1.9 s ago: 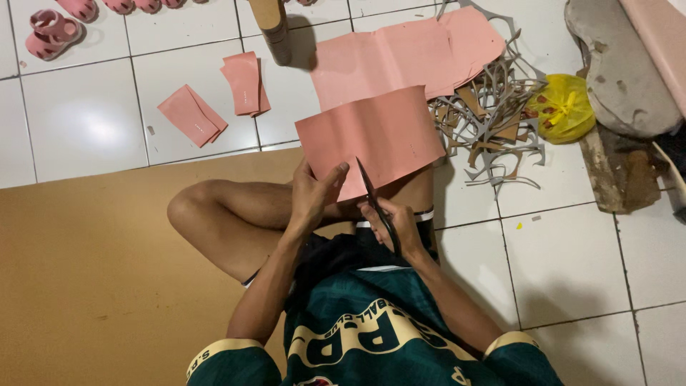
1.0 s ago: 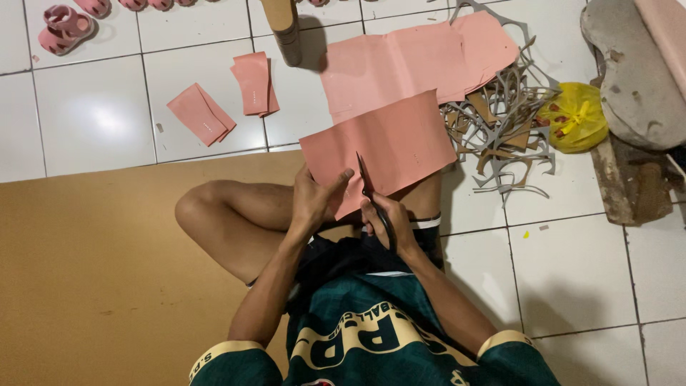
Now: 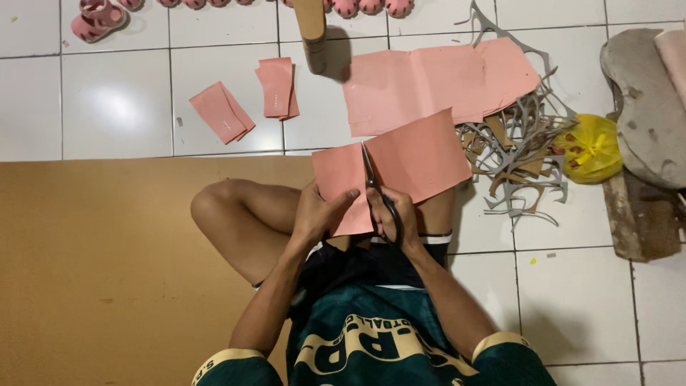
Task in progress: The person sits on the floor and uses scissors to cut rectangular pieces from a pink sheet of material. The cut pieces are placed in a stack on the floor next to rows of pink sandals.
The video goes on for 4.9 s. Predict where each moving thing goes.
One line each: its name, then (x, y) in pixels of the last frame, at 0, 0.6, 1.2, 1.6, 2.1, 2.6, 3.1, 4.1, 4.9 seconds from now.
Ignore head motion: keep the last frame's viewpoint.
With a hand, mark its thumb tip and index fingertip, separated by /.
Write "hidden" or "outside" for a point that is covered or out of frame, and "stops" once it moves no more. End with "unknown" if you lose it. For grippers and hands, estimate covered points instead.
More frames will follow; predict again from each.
black scissors: (376, 190) (379, 225) (430, 250) (425, 234) (417, 228) (413, 223) (413, 215) (407, 193) (421, 207)
pink sheet: (394, 169) (410, 164) (422, 161) (420, 161) (414, 164) (415, 171) (412, 173) (416, 178) (424, 174)
small pink rectangular piece: hidden (217, 113) (236, 125) stops
left hand: (355, 192)/(349, 181) (225, 117)/(192, 114) (393, 182)/(394, 174) (394, 176)/(387, 150) (387, 181)/(380, 156) (384, 175)/(380, 157) (388, 184)/(380, 158) (387, 195)/(385, 171) (273, 130)/(263, 120)
right hand: (371, 191)/(377, 213) (377, 225)/(364, 229) (423, 255)/(417, 253) (421, 237)/(409, 235) (407, 232)/(405, 244) (406, 228)/(404, 243) (404, 216)/(405, 233) (399, 196)/(409, 212) (408, 211)/(404, 209)

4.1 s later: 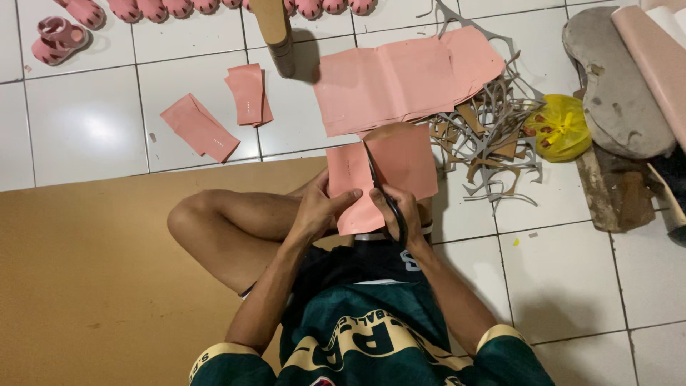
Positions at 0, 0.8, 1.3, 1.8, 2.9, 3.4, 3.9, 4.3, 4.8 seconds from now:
black scissors: (379, 188) (395, 200) (418, 195) (424, 194) (388, 193) (393, 195) (396, 191) (402, 191) (397, 177)
pink sheet: (386, 172) (395, 167) (395, 167) (391, 167) (352, 118) (366, 131) (370, 148) (385, 176) (360, 147)
small pink rectangular piece: hidden (222, 110) (262, 88) stops
left hand: (357, 191)/(354, 168) (238, 138)/(229, 129) (290, 137)/(287, 138) (389, 184)/(386, 179) (349, 146)/(340, 143) (357, 146)/(351, 142) (367, 160)/(357, 151) (379, 183)/(375, 167) (332, 172)/(336, 173)
right hand: (371, 191)/(384, 206) (383, 205)/(379, 204) (409, 195)/(404, 182) (416, 195)/(415, 177) (378, 203)/(375, 202) (384, 202)/(380, 206) (387, 196)/(386, 208) (397, 194)/(397, 209) (402, 168)/(382, 164)

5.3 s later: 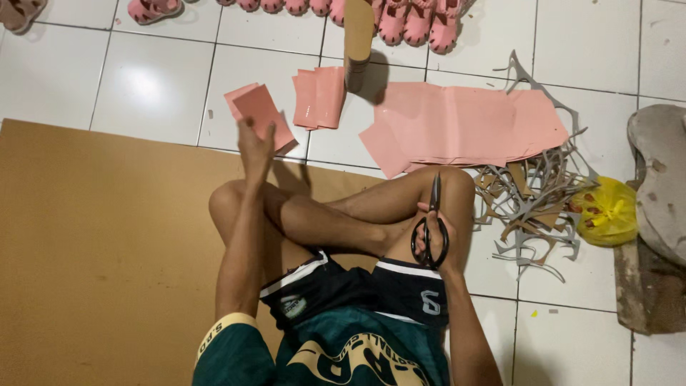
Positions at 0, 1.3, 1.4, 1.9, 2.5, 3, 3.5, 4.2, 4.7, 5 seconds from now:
black scissors: (433, 218) (431, 214) (430, 213) (430, 209) (430, 209) (431, 210) (437, 211) (445, 208) (473, 176) (457, 123)
pink sheet: (383, 149) (320, 93) (326, 88) (326, 86) (328, 91) (308, 91) (299, 99) stops
left hand: (273, 117)/(250, 108) (315, 97)/(319, 99) (314, 88)/(318, 92) (321, 85)/(319, 90) (328, 103)/(317, 101) (315, 91)/(301, 91) (405, 125)/(392, 111) (426, 109)/(422, 92) (446, 111)/(435, 111) (441, 88)/(457, 111)
right hand: (433, 211)/(419, 205) (421, 210)/(417, 203) (420, 210)/(417, 203) (419, 205)/(417, 199) (419, 205)/(418, 198) (418, 207)/(418, 200) (424, 211)/(422, 201) (432, 208)/(430, 200) (452, 171)/(456, 165) (450, 118)/(460, 109)

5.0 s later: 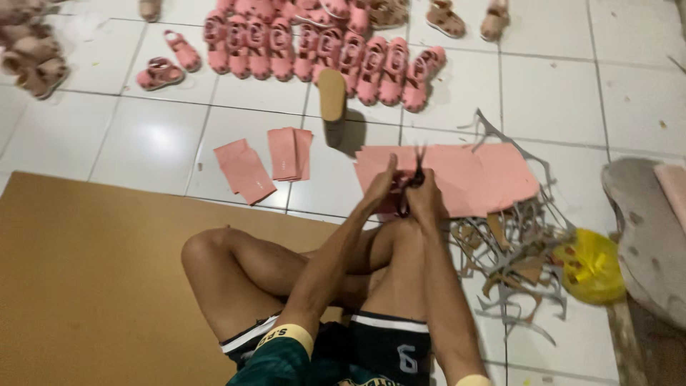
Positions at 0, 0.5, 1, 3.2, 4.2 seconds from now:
black scissors: (415, 179) (574, 192) hidden hidden (300, 261)
pink sheet: (446, 179) (528, 176) (601, 187) (374, 228) (379, 227)
left hand: (396, 147)/(417, 167) (396, 210)/(397, 199) (434, 209)/(425, 194) (317, 257)/(314, 241) (296, 240)/(297, 234)
right hand: (408, 174)/(417, 166) (574, 183)/(595, 175) (607, 208)/(625, 193) (334, 250)/(342, 239) (294, 269)/(302, 257)

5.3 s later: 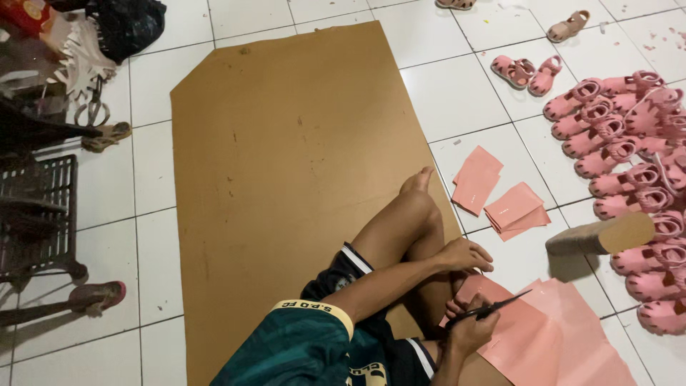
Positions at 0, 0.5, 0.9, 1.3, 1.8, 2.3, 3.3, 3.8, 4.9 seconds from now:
black scissors: (485, 310) (493, 320) (498, 324) outside outside (470, 381) (487, 368) (494, 361) (520, 338)
pink sheet: (508, 332) (505, 336) (519, 332) (539, 338) (558, 361) (541, 341) (540, 344) (535, 342) (542, 338)
left hand: (498, 270)/(498, 262) (493, 291)/(499, 286) (499, 291)/(502, 285) (528, 317)/(537, 316) (536, 318)/(543, 320) (519, 319)/(526, 312) (523, 323)/(525, 312) (522, 316)/(520, 309) (535, 308)/(532, 301)
right hand: (481, 292)/(479, 299) (491, 303)/(490, 304) (492, 311)/(493, 306) outside outside (471, 375)/(455, 363) (486, 355)/(467, 354) (494, 349)/(469, 358) (517, 330)/(493, 338)

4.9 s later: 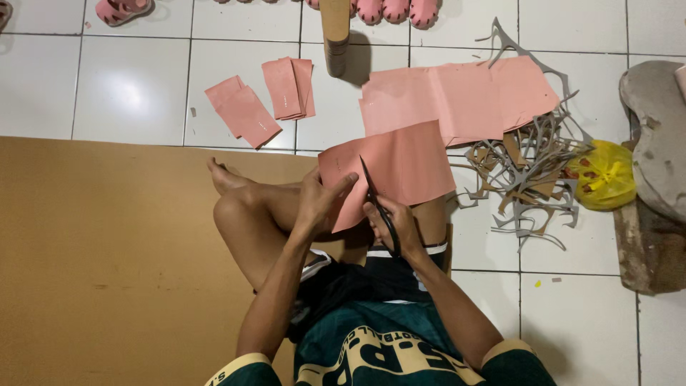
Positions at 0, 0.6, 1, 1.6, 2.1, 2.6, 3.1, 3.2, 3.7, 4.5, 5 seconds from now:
black scissors: (375, 200) (368, 195) (392, 188) (387, 188) (409, 192) (417, 260) (409, 236) (408, 234) (402, 226) (392, 211) (387, 201)
pink sheet: (386, 172) (384, 174) (399, 169) (399, 169) (401, 168) (404, 167) (404, 172) (404, 174) (400, 174) (392, 174) (389, 175)
small pink rectangular piece: hidden hidden (293, 145) (236, 107) stops
left hand: (354, 177)/(350, 170) (346, 186)/(343, 176) (274, 155)/(268, 148) (281, 134)/(277, 139) (379, 184)/(376, 178) (382, 185)/(378, 171) (385, 192)/(378, 178) (384, 192)/(378, 178) (381, 191)/(375, 186) (372, 195)/(366, 189) (369, 199)/(363, 193)
right hand: (366, 205)/(370, 220) (357, 199)/(363, 214) (386, 185)/(376, 190) (382, 189)/(372, 192) (415, 191)/(393, 193) (415, 262)/(403, 267) (403, 237)/(393, 236) (401, 237)/(394, 242) (392, 227)/(389, 239) (382, 212)/(385, 230) (380, 204)/(382, 219)

